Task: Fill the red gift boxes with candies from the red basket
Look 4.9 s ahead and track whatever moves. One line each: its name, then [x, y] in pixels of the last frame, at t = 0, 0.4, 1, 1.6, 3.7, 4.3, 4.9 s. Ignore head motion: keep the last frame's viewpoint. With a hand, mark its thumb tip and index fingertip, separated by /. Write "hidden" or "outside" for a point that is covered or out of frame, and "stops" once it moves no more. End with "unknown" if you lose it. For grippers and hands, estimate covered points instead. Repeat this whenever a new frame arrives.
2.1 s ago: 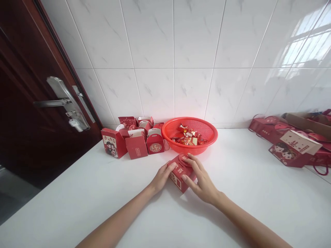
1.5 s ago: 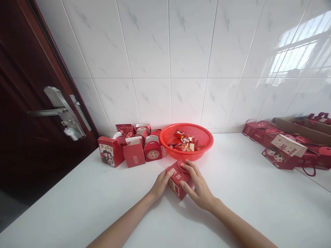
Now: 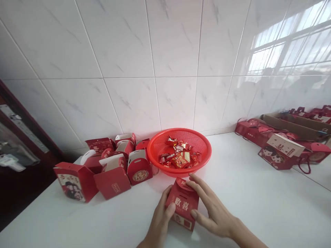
red double-happiness gift box: [183, 204] [183, 204] [182, 205] [183, 204] [264, 158] stops
left hand: [173, 199]/[174, 185] [175, 195]/[175, 182] [176, 202]/[181, 184] [179, 209]/[180, 185] [178, 209]/[180, 199] [156, 188]/[161, 183] [130, 168]/[132, 160]
right hand: [191, 212]/[187, 182] [191, 208]/[187, 186] [187, 212]/[184, 190] [187, 217]/[186, 186] [254, 156]/[281, 147] [208, 181]/[206, 183] [210, 178]/[207, 181]

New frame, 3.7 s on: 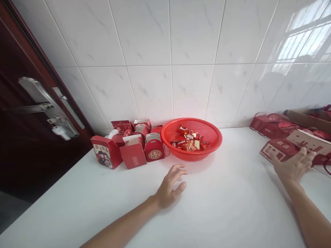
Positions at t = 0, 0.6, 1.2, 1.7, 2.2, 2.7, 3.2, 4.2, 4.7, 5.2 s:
red double-happiness gift box: [133, 154] [133, 154] [133, 154] [133, 154] [134, 152] [131, 153] [167, 164] [180, 174] [184, 181] [184, 183]
left hand: [186, 183]/[188, 176] [168, 164]/[172, 161] [147, 145]/[149, 138] [140, 142]/[141, 139] [139, 144]/[137, 147] [120, 137]/[122, 137] [160, 159]/[166, 151] [181, 187]/[180, 170] [182, 205]/[179, 163] [183, 209]/[177, 168]
right hand: [268, 149]/[301, 142] [215, 165]/[213, 167] [217, 164]/[215, 166] [216, 164]/[214, 167] [216, 164]/[214, 167] [216, 165]/[214, 167] [216, 165]/[213, 167] [191, 184]/[180, 165] [191, 176]/[181, 158] [189, 180]/[180, 157]

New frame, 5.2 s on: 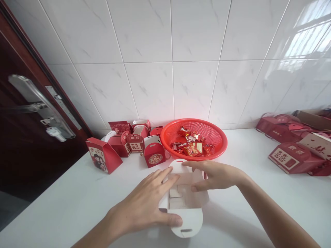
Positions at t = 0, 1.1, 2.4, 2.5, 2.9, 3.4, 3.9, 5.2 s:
red double-happiness gift box: [185, 194] [184, 178] stops
left hand: [184, 227]/[177, 175] [188, 140]/[189, 139] unknown
right hand: [191, 191]/[181, 163] [212, 148]/[205, 149] [207, 137]/[204, 132] [206, 137]/[204, 132] [207, 137]/[205, 132] [206, 138]/[204, 132] [209, 127]/[208, 126] [211, 124]/[209, 128]

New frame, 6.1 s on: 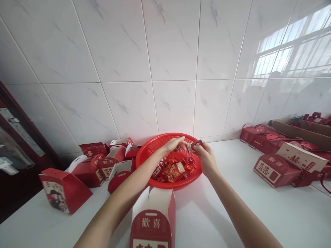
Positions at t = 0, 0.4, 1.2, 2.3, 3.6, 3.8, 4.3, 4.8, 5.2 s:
left hand: [185, 140]/[187, 144] [190, 151]/[191, 151] [185, 137]/[186, 140] [177, 145]/[179, 143] [183, 137]/[185, 135] [177, 139]/[179, 138] [177, 152]/[176, 150] [178, 146]/[177, 144] [183, 140]/[183, 138]

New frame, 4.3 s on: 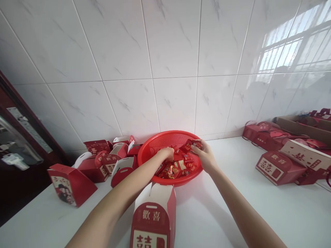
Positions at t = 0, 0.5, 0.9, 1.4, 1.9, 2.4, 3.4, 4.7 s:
left hand: [179, 149]/[178, 148] [180, 144]/[178, 142] [184, 137]/[184, 135] [184, 140]/[184, 137] [171, 179]/[175, 167] [180, 158]/[181, 152] [179, 155]/[173, 157] [177, 144]/[170, 144]

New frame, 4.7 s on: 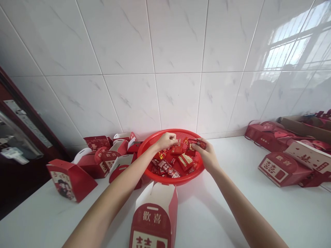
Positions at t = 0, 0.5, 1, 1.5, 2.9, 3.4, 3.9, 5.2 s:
bunch of red wrapped candies: [197, 145] [197, 145] [196, 145] [196, 146] [187, 156] [171, 177] [172, 185] [180, 185]
small wrapped candy: hidden hidden hidden [163, 153] [158, 161] [151, 170] [150, 179] [154, 181]
red candy packet with gold print: hidden hidden hidden hidden hidden hidden [155, 198] [168, 233]
left hand: [179, 142]/[171, 142] [176, 157]/[175, 155] [174, 148]/[172, 146] [165, 171]/[166, 161] [162, 154]/[164, 146] [151, 164]/[163, 162] [156, 185]/[166, 179] [160, 187]/[169, 180]
right hand: [191, 143]/[192, 143] [191, 144]/[192, 143] [190, 144]/[193, 144] [190, 144]/[192, 144] [178, 152]/[178, 150] [164, 179]/[161, 177] [166, 185]/[163, 190] [174, 183]/[169, 185]

